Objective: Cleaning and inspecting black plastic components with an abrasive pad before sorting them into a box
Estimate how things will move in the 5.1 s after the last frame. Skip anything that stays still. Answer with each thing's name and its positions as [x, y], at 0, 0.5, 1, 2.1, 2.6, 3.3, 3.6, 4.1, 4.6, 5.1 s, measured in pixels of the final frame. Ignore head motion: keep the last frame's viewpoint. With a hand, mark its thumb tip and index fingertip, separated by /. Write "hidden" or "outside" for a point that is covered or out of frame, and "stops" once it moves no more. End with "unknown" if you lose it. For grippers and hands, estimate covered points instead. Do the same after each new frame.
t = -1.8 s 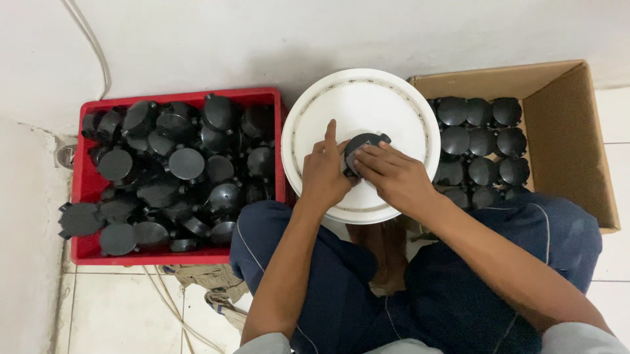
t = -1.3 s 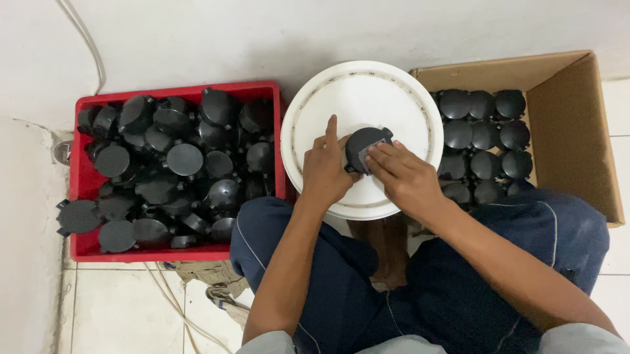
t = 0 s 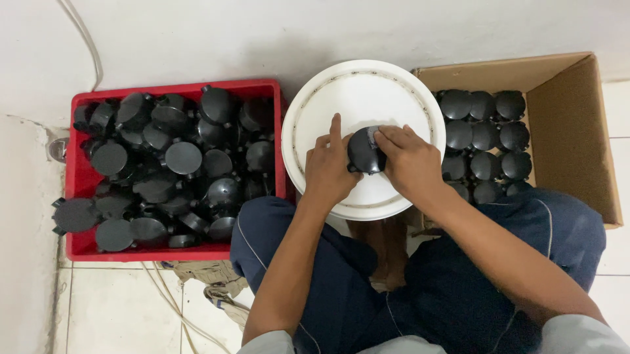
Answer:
small grey-purple abrasive pad: [375, 137] [358, 160] [370, 165] [367, 134] [383, 139] [384, 147] [374, 133] [378, 136] [367, 164] [415, 141]
left hand: [358, 178]/[337, 116] [360, 174]/[326, 113] [357, 174]/[331, 113] [361, 177]/[334, 112] [360, 176]/[335, 112] [361, 176]/[332, 113] [362, 176]/[332, 114] [362, 177]/[334, 112] [358, 175]/[330, 112] [379, 184]/[380, 134]
right hand: [389, 148]/[376, 135] [368, 170]/[358, 165] [379, 179]/[369, 173] [377, 147]/[367, 138] [395, 150]/[384, 140] [399, 161]/[384, 149] [378, 149]/[365, 145] [392, 147]/[379, 138] [377, 176]/[366, 172] [432, 148]/[423, 137]

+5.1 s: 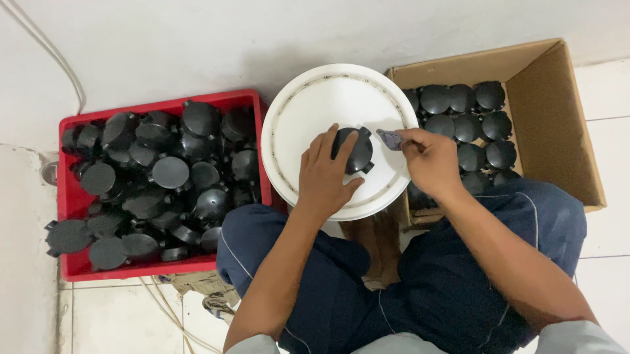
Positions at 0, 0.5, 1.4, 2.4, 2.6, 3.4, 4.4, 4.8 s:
small grey-purple abrasive pad: [391, 139] [391, 139] [369, 145] [388, 131] [392, 134] [370, 148] [387, 148] [370, 150]
left hand: [358, 183]/[354, 134] [357, 157]/[353, 130] [357, 164]/[351, 134] [356, 165]/[353, 133] [350, 159]/[343, 133] [352, 165]/[351, 138] stops
right hand: [407, 144]/[397, 134] [387, 138]/[390, 135] [360, 147]/[381, 152] [378, 125]/[397, 133] [384, 130]/[403, 139] [358, 150]/[383, 154] [378, 155]/[389, 138] [361, 150]/[382, 154]

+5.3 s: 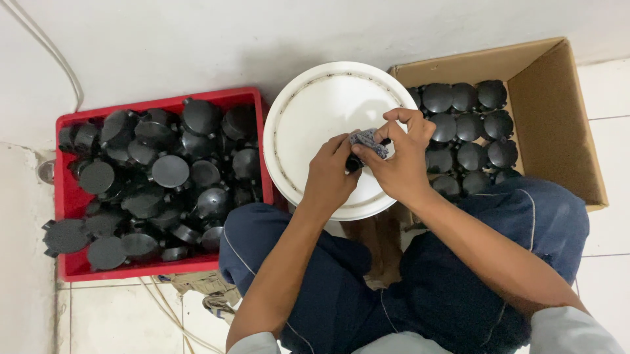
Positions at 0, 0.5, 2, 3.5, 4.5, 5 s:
small grey-purple abrasive pad: [368, 142] [377, 153] [388, 132] [376, 158] [383, 148] [385, 145]
right hand: [354, 144]/[381, 146] [367, 151]/[392, 158] [379, 138]/[386, 129] [372, 158]/[379, 162] [393, 147]/[377, 144] [398, 147]/[381, 143]

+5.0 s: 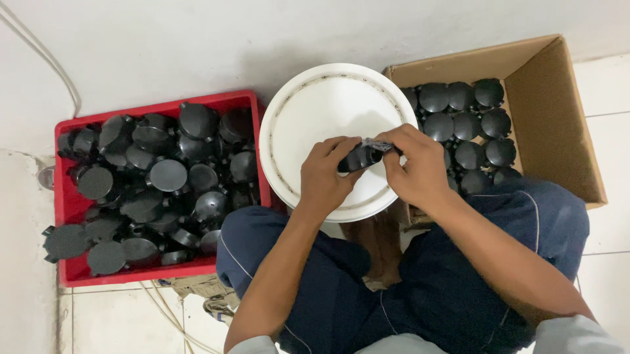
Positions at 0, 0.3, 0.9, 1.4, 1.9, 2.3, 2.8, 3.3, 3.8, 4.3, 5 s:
round black plastic component: [358, 157] [358, 152] [362, 151] [363, 154] [360, 151] [366, 154] [372, 159] [366, 153] [367, 161] [358, 152] [360, 155]
small grey-purple abrasive pad: [379, 146] [388, 160] [396, 138] [398, 138] [400, 147] [401, 141] [394, 153] [392, 168] [390, 158] [387, 148] [389, 149]
left hand: [361, 164]/[359, 139] [359, 161]/[354, 135] [362, 164]/[360, 135] [365, 166]/[364, 139] [360, 163]/[358, 137] [364, 167]/[360, 139] [368, 169]/[376, 144] [364, 164]/[361, 142] [365, 170]/[367, 141] [362, 164]/[354, 139] [354, 168]/[355, 135]
right hand: [392, 147]/[375, 143] [397, 157]/[383, 155] [389, 140]/[396, 133] [388, 137]/[393, 135] [393, 148]/[399, 143] [405, 144]/[394, 136] [402, 146]/[384, 148] [392, 163]/[386, 165] [384, 161]/[383, 157] [380, 150]/[395, 152] [386, 149]/[393, 149]

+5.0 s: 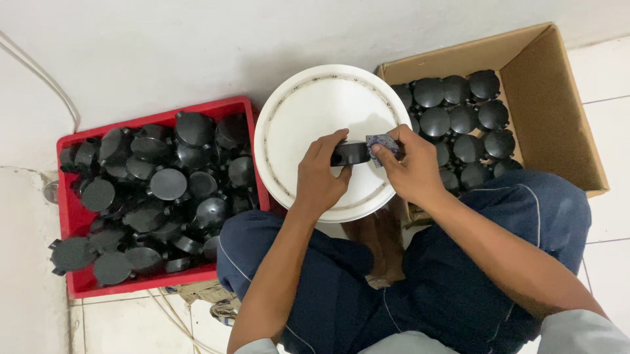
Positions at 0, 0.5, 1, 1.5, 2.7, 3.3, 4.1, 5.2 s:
round black plastic component: [352, 153] [349, 156] [350, 156] [345, 152] [348, 146] [348, 144] [341, 147] [343, 148]
small grey-purple abrasive pad: [381, 147] [378, 156] [377, 158] [392, 152] [371, 143] [374, 145] [350, 141] [344, 129]
left hand: [347, 167]/[347, 134] [350, 170]/[353, 141] [352, 170]/[353, 143] [351, 168]/[344, 141] [352, 158]/[337, 136] [354, 156]/[334, 137] [361, 179]/[321, 116] [357, 177]/[330, 125]
right hand: [378, 147]/[385, 146] [377, 151]/[365, 154] [379, 146]/[366, 159] [387, 152]/[377, 162] [379, 155]/[371, 143] [375, 151]/[364, 142] [365, 144]/[351, 138] [355, 143]/[339, 133]

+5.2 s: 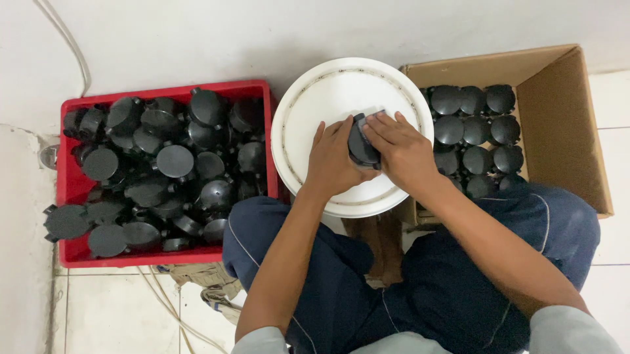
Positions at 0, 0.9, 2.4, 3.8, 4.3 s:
round black plastic component: [364, 143] [372, 141] [360, 124] [349, 127] [318, 120]
small grey-purple abrasive pad: [368, 124] [379, 149] [410, 116] [354, 145] [366, 152]
left hand: [375, 174]/[353, 118] [371, 176]/[341, 103] [345, 128]/[371, 128] [315, 125]/[351, 129] [279, 118]/[333, 125]
right hand: [378, 139]/[363, 127] [388, 167]/[374, 159] [426, 130]/[415, 110] [360, 163]/[347, 160] [372, 164]/[362, 157]

